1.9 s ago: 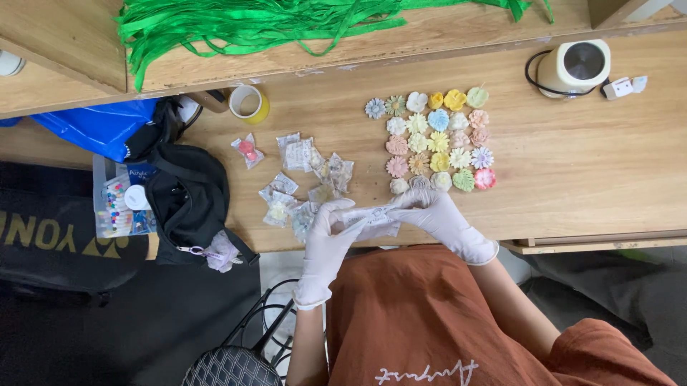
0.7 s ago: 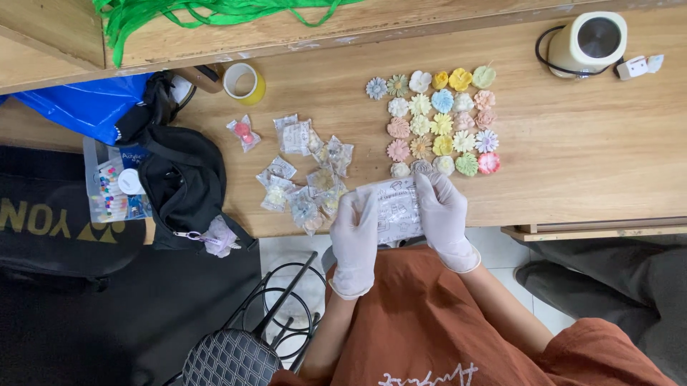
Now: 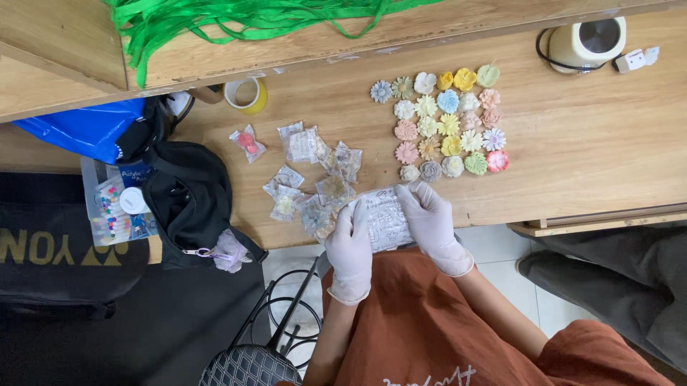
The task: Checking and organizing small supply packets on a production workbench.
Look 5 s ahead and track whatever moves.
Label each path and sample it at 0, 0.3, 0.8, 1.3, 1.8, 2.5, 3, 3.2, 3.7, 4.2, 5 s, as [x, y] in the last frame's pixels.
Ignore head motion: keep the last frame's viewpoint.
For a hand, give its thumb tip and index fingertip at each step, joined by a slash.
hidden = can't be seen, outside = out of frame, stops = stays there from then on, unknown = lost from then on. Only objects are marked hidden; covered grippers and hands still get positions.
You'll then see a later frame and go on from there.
printed clear plastic packet: [384, 219] [376, 215] [377, 213] [390, 207] [436, 177] [549, 114] [535, 109] [537, 95] [543, 92] [547, 87] [569, 87]
left hand: [363, 207]/[359, 203] [351, 202]/[349, 196] [357, 198]/[354, 194] [369, 196]/[367, 195] [421, 169]/[415, 163] [466, 186]/[452, 175] [437, 219]/[418, 208] [430, 223]/[415, 212] [409, 227]/[396, 214] [380, 229]/[367, 216] [298, 207]/[290, 176]
right hand: [400, 190]/[399, 197] [391, 188]/[390, 192] [392, 187]/[392, 185] [407, 178]/[406, 174] [496, 177]/[516, 143] [589, 114]/[590, 95] [541, 125]/[538, 106] [540, 114]/[536, 92] [530, 119]/[543, 84] [540, 112]/[551, 86] [366, 210]/[361, 193]

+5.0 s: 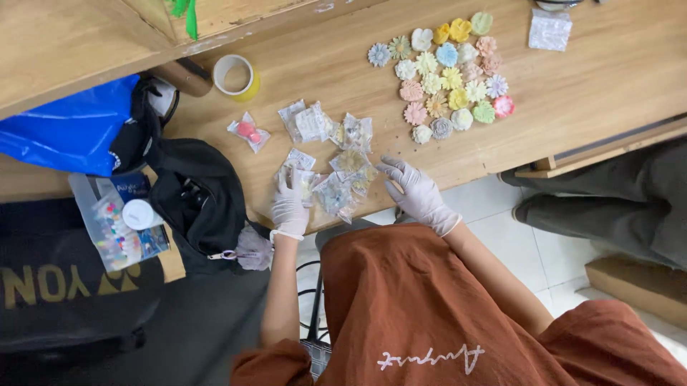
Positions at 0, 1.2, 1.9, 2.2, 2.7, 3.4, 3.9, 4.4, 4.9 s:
printed clear plastic packet: [301, 184] [298, 190] [389, 175] [404, 178] [443, 170] [495, 146] [501, 151] [478, 148] [440, 158]
cream wax flower: hidden [303, 189] [387, 178] hidden hidden hidden hidden hidden hidden
left hand: [304, 198]/[292, 165] [306, 197]/[276, 166] [383, 193]/[363, 165] [393, 178]/[383, 165] [416, 180]/[421, 188] [476, 169]/[469, 156] [481, 166]/[477, 157] [451, 165]/[447, 153] [432, 171]/[428, 162]
right hand: [388, 184]/[381, 167] [378, 195]/[374, 184] [390, 185]/[390, 177] [411, 192]/[410, 169] [457, 175]/[451, 153] [508, 161]/[509, 138] [512, 157]/[507, 142] [503, 141]/[502, 130] [460, 163]/[456, 148]

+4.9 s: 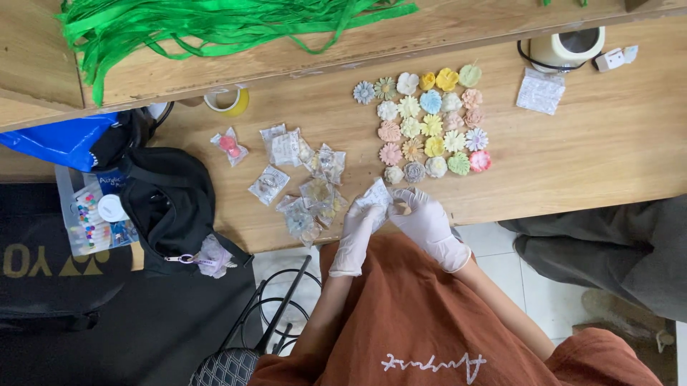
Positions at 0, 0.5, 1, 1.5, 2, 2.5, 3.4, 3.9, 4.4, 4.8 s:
printed clear plastic packet: [374, 199] [371, 198] [365, 198] [353, 201] [366, 174] [341, 187] [353, 197] [351, 199] [349, 192] [293, 180]
cream wax flower: hidden hidden hidden [362, 197] [352, 164] [334, 181] [353, 192] [353, 195] [359, 188] [358, 163]
left hand: [379, 207]/[379, 196] [370, 204]/[373, 194] [356, 202]/[357, 205] [337, 179]/[367, 180] [354, 180]/[350, 154] [344, 200]/[322, 156] [338, 197]/[338, 180] [335, 191]/[328, 198] [341, 197]/[334, 201] [286, 190]/[285, 198]
right hand: [391, 207]/[391, 192] [391, 199]/[391, 187] [396, 193]/[397, 186] [369, 226]/[366, 220] [396, 185]/[390, 174] [386, 198]/[379, 201] [382, 193]/[356, 181] [372, 200]/[351, 181] [378, 188]/[351, 182] [367, 165]/[355, 162]

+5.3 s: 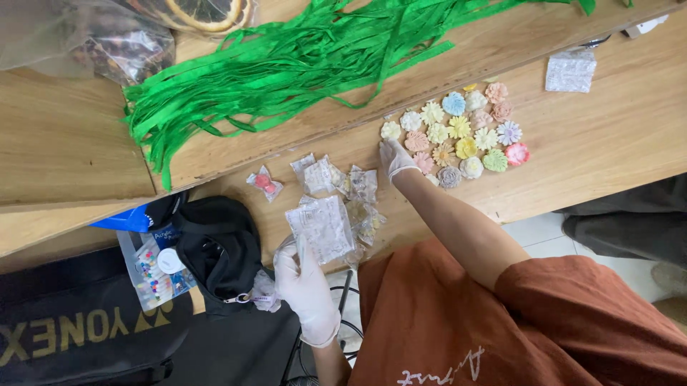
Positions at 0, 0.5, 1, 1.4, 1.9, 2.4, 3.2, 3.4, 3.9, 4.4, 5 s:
printed clear plastic packet: [321, 228] [327, 220] [360, 201] [423, 186] [490, 206] [528, 154] [566, 82] [581, 79] [566, 74] [561, 80] [550, 75]
left hand: [305, 241]/[309, 241] [311, 228]/[314, 233] [341, 208]/[344, 208] [419, 204]/[407, 186] [480, 194]/[477, 190] [521, 165]/[510, 149] [494, 215]/[466, 196] [504, 214]/[475, 193] [499, 222]/[468, 201] [429, 236]/[411, 225] [346, 253]/[316, 243]
right hand: [390, 141]/[382, 138] [390, 146]/[386, 144] [421, 160]/[391, 170] [446, 180]/[438, 184] [508, 174]/[515, 184] [551, 154]/[539, 155] [581, 79]/[600, 77] [570, 92]/[579, 72] [546, 89]/[558, 64] [563, 86]/[575, 68] [509, 178]/[504, 171]

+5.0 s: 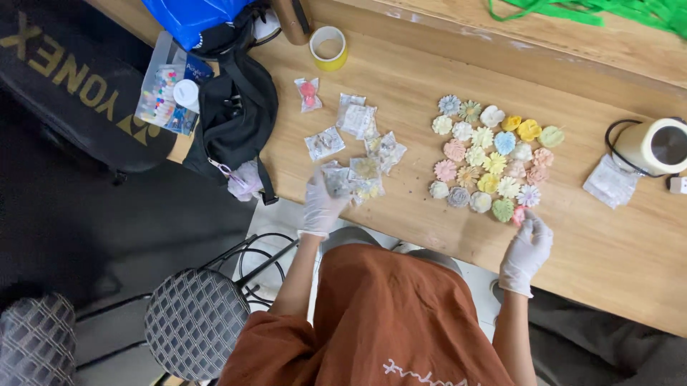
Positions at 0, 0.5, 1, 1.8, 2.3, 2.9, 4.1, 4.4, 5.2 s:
printed clear plastic packet: [332, 205] [332, 205] [332, 205] [332, 205] [330, 196] [328, 186] [388, 195] [387, 200] [389, 164]
peach wax flower: [332, 205] [332, 205] [332, 205] [332, 205] [330, 196] [327, 187] hidden hidden hidden
packet with blue flower: [336, 180] [317, 169] [291, 146] stops
packet with mustard-yellow flower: [365, 168] [365, 168] [365, 168] [311, 143] stops
left hand: [348, 191]/[328, 166] [339, 176]/[329, 157] [336, 162]/[320, 128] [320, 145]/[323, 122] [352, 189]/[362, 157] [341, 194]/[312, 171] [371, 173]/[399, 183] [362, 173]/[381, 177] [390, 182]/[392, 167]
right hand: [528, 220]/[528, 212] [439, 188]/[439, 178] [431, 195]/[431, 185] [425, 206]/[425, 197] [427, 208]/[425, 200] [423, 213]/[420, 206] [398, 214]/[400, 200] [415, 213]/[410, 209] [395, 186]/[408, 168]

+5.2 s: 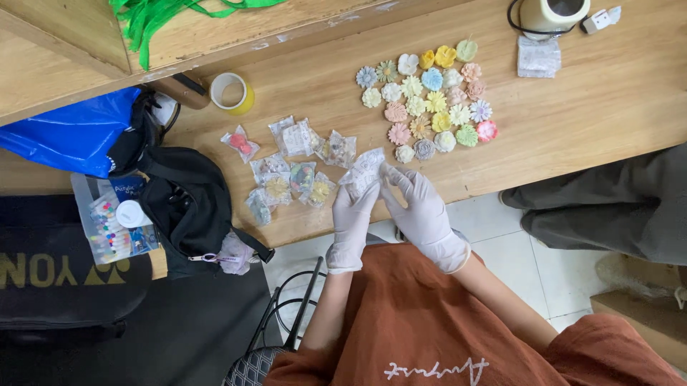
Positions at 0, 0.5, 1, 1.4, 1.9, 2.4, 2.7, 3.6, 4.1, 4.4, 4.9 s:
printed clear plastic packet: [363, 174] [371, 181] [409, 144] [444, 132] [477, 143] [361, 187] [290, 217] [288, 233] [295, 223] [296, 220] [359, 192]
peach wax flower: hidden hidden hidden [431, 126] [473, 143] [397, 189] [374, 151] [383, 130] [385, 119] [383, 118] [373, 111]
left hand: [373, 188]/[366, 173] [375, 198]/[369, 179] [372, 144]/[390, 132] [418, 134]/[406, 101] [456, 153]/[452, 123] [341, 209]/[338, 195] [266, 244]/[265, 234] [263, 253]/[268, 244] [269, 244]/[273, 234] [269, 240]/[271, 231] [331, 185]/[334, 180]
right hand: [383, 191]/[384, 170] [401, 178]/[404, 169] [431, 185]/[427, 172] [470, 157]/[461, 147] [478, 156]/[446, 147] [401, 182]/[385, 186] [380, 149]/[375, 148] [384, 144]/[377, 136] [392, 138]/[385, 131] [389, 127]/[381, 126] [380, 161]/[366, 168]

